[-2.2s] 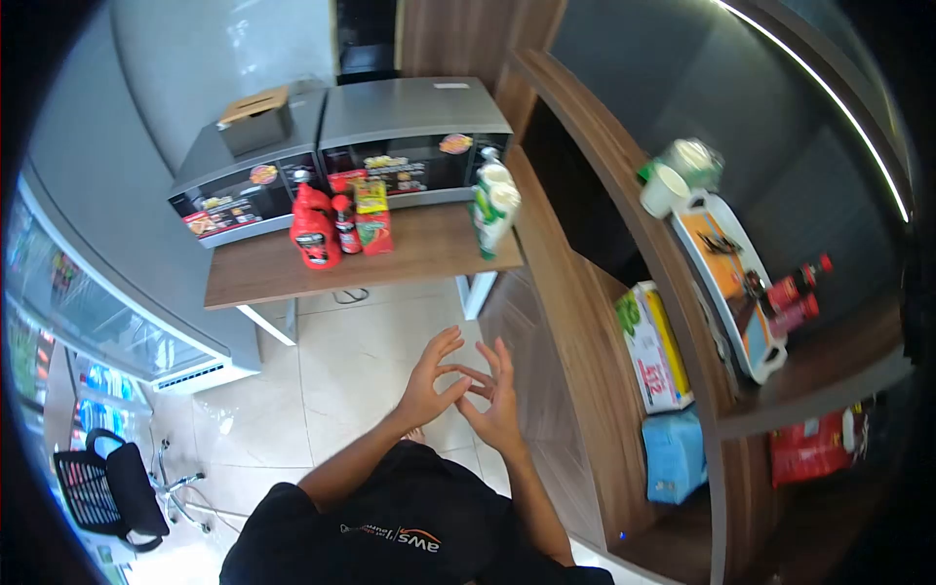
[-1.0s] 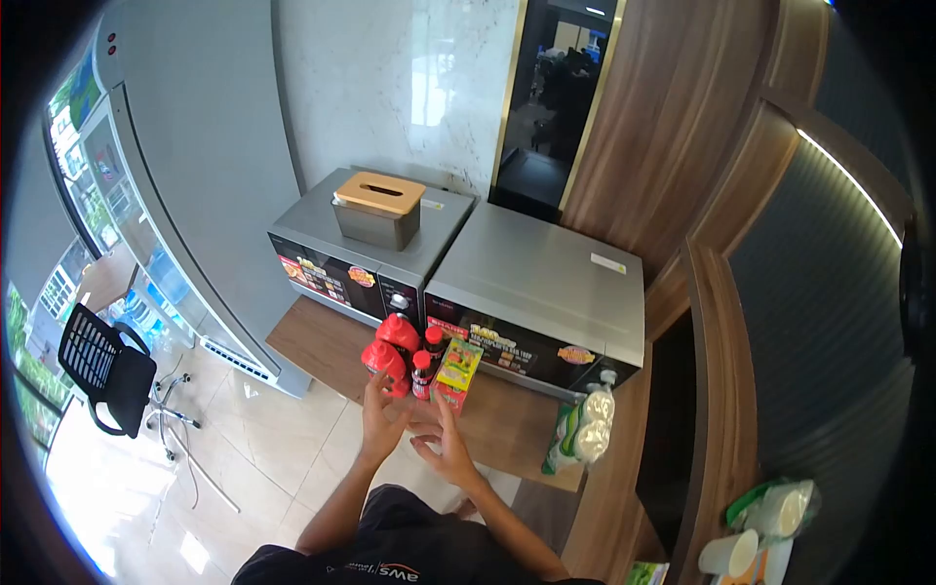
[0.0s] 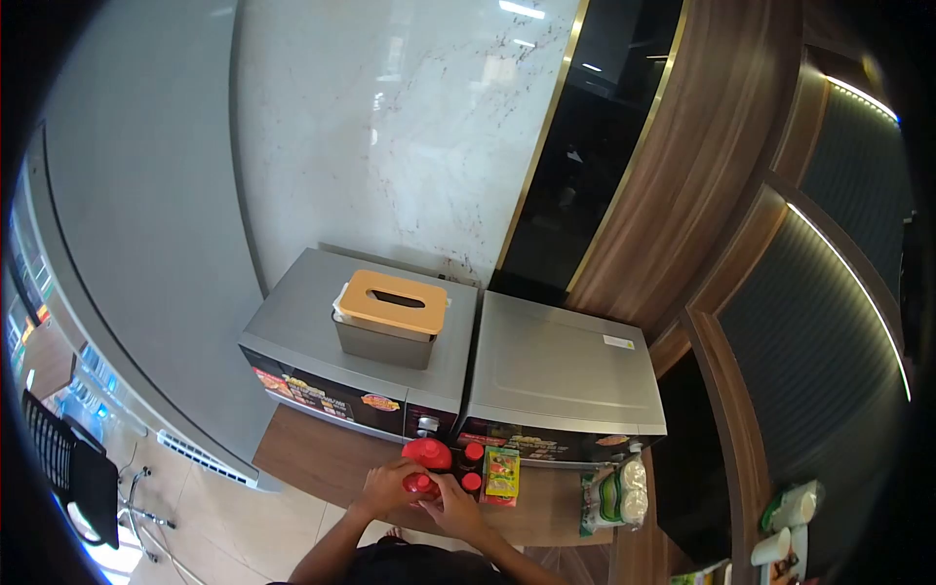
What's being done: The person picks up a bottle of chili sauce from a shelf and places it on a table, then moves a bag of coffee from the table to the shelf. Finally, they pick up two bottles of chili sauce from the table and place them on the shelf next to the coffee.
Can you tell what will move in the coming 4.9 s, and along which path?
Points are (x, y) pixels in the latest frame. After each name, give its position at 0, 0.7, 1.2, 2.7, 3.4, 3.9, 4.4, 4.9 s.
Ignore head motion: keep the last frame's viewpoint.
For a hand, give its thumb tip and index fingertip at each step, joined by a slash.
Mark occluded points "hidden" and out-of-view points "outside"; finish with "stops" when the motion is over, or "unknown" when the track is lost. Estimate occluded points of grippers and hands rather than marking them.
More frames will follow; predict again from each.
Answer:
large red Chin-su chili sauce bottle: (420, 487) (422, 491) (419, 500) (508, 533) outside outside hidden hidden
left hand: (424, 494)/(421, 468) (415, 506)/(419, 472) (413, 512)/(421, 485) (495, 559)/(530, 517) outside unknown
right hand: (422, 502)/(429, 471) (417, 505)/(439, 474) (420, 514)/(435, 489) (484, 562)/(547, 521) outside unknown

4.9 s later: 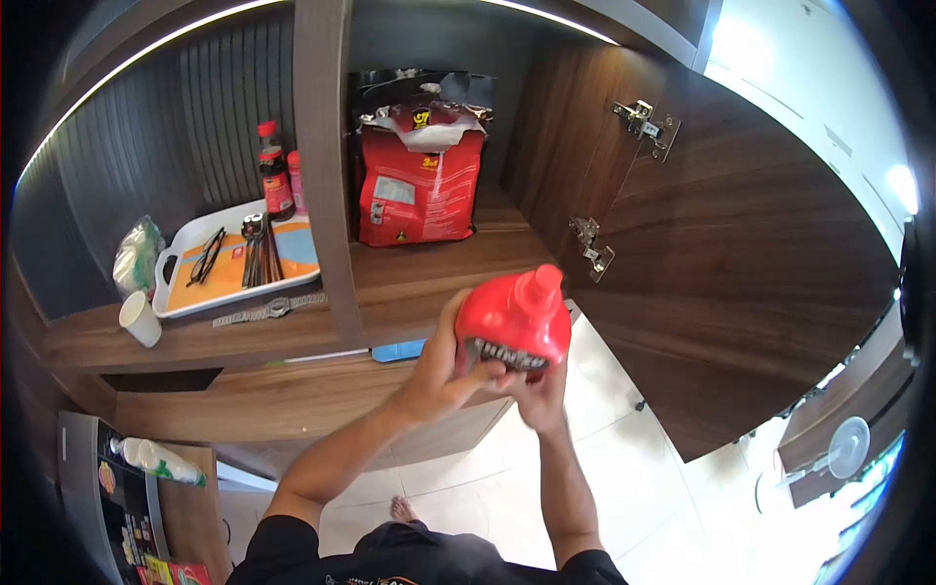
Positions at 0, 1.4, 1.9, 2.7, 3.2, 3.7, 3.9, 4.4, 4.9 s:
large red Chin-su chili sauce bottle: (513, 326) (530, 213) (531, 212) (523, 194) (521, 184) (512, 174) (508, 170) (500, 160) (498, 154)
left hand: (505, 371)/(471, 286) (514, 260)/(485, 237) (513, 258)/(486, 250) (497, 252)/(501, 236) (491, 255)/(507, 233) (506, 239)/(510, 225) (505, 234)/(506, 221) (498, 221)/(493, 204) (499, 219)/(487, 186)
right hand: (491, 386)/(527, 318) (519, 262)/(547, 226) (515, 270)/(553, 228) (510, 250)/(543, 225) (510, 242)/(525, 230) (515, 240)/(513, 222) (510, 235)/(510, 217) (506, 231)/(502, 203) (505, 213)/(509, 188)

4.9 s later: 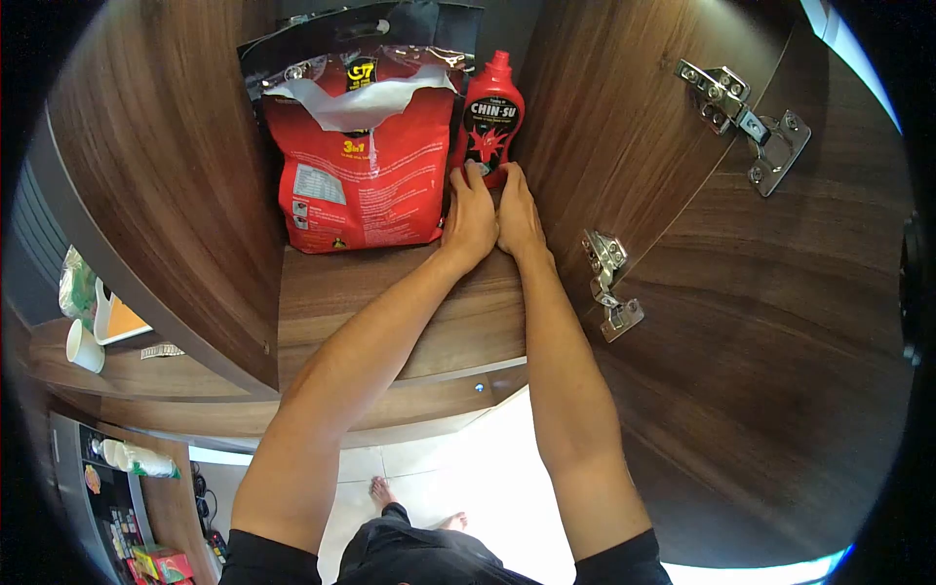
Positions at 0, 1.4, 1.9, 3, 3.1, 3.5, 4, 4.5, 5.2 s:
large red Chin-su chili sauce bottle: (490, 120) (508, 116) (508, 112) (503, 130) stops
left hand: (488, 209)/(473, 164) (503, 164)/(465, 137) (506, 168)/(469, 137) (427, 433)/(389, 373) (396, 497)/(356, 440) (269, 584)/(235, 546) outside unknown
right hand: (498, 202)/(506, 166) (508, 183)/(513, 159) (515, 184)/(513, 164) (391, 410)/(410, 373) (371, 459)/(385, 420) (254, 562)/(241, 533) outside outside outside

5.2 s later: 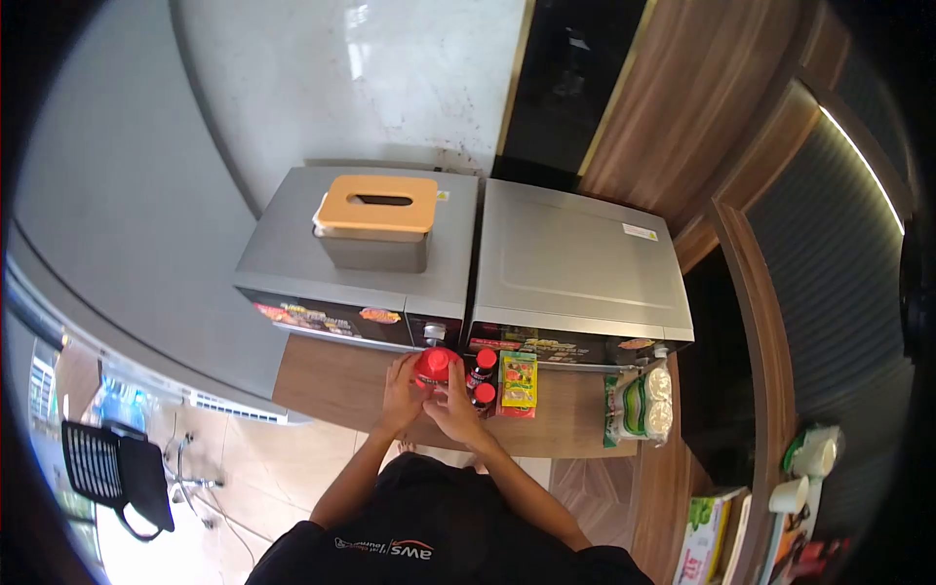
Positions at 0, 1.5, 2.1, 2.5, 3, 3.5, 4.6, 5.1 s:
large red Chin-su chili sauce bottle: (436, 371) (475, 495) outside outside outside hidden hidden hidden
left hand: (433, 389)/(419, 353) (463, 516)/(497, 474) outside outside outside unknown
right hand: (425, 400)/(453, 357) (433, 508)/(478, 489) outside outside unknown

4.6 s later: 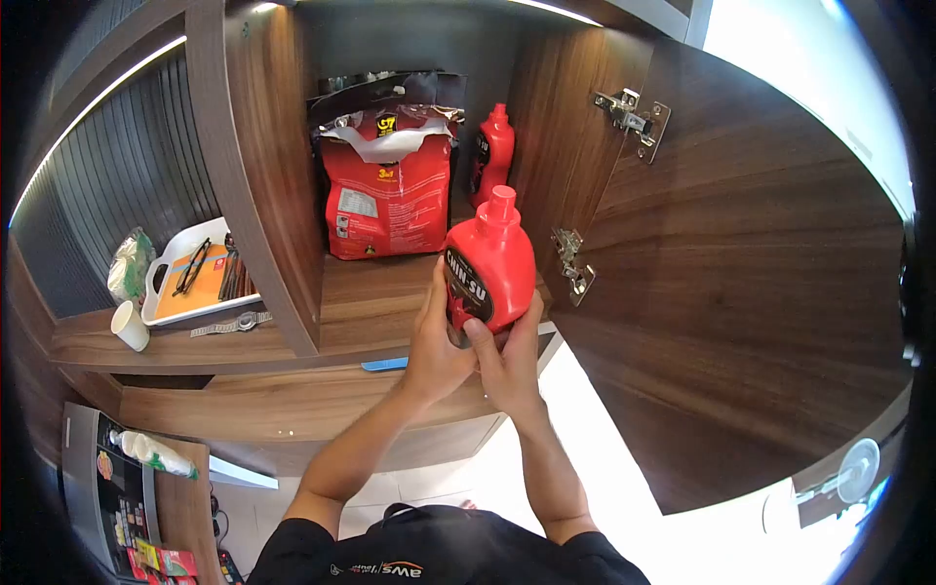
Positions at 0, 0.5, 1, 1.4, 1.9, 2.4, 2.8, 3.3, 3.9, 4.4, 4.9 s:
large red Chin-su chili sauce bottle: (488, 272) (504, 202) (478, 166) (467, 155) (466, 152) (466, 152) (467, 152) (468, 169) (468, 169) (468, 169) hidden
left hand: (494, 330)/(443, 256) (486, 258)/(468, 226) (479, 220)/(459, 207) (488, 191)/(445, 189) (489, 192)/(447, 182) (490, 194)/(451, 180) (497, 204)/(463, 186) (480, 252)/(446, 214) (283, 495)/(244, 446) outside/(185, 564) unknown
right hand: (470, 322)/(511, 278) (493, 248)/(520, 214) (477, 200)/(494, 180) (466, 196)/(482, 181) (490, 190)/(504, 177) (503, 179)/(507, 181) (487, 203)/(506, 179) (474, 217)/(501, 189) (290, 475)/(277, 430) (214, 567)/(182, 526) (178, 580)/(152, 556)

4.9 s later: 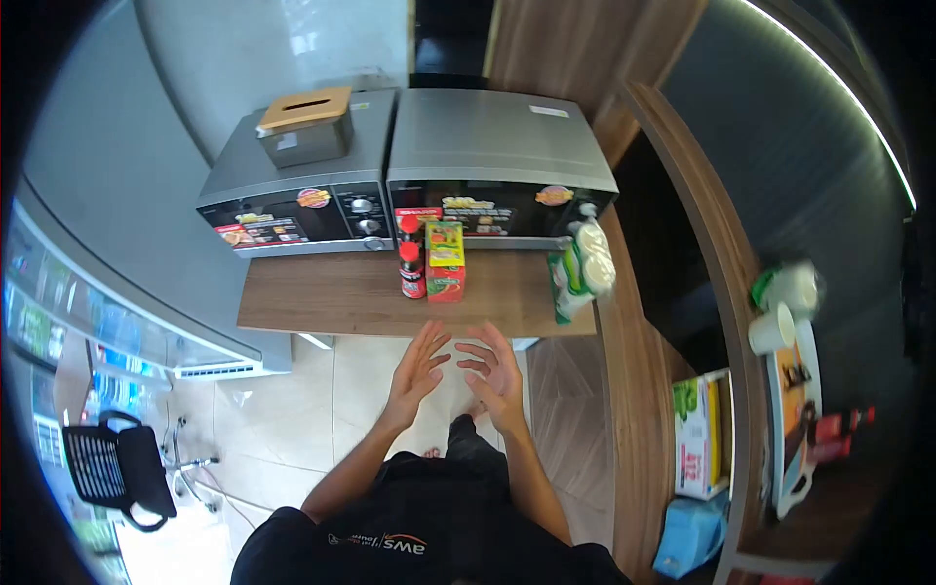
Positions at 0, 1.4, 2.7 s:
small dark sauce bottle with red cap: (412, 273) (414, 276) (471, 322)
right hand: (468, 375)/(488, 323) (410, 282)/(425, 245) (429, 324)/(479, 308)

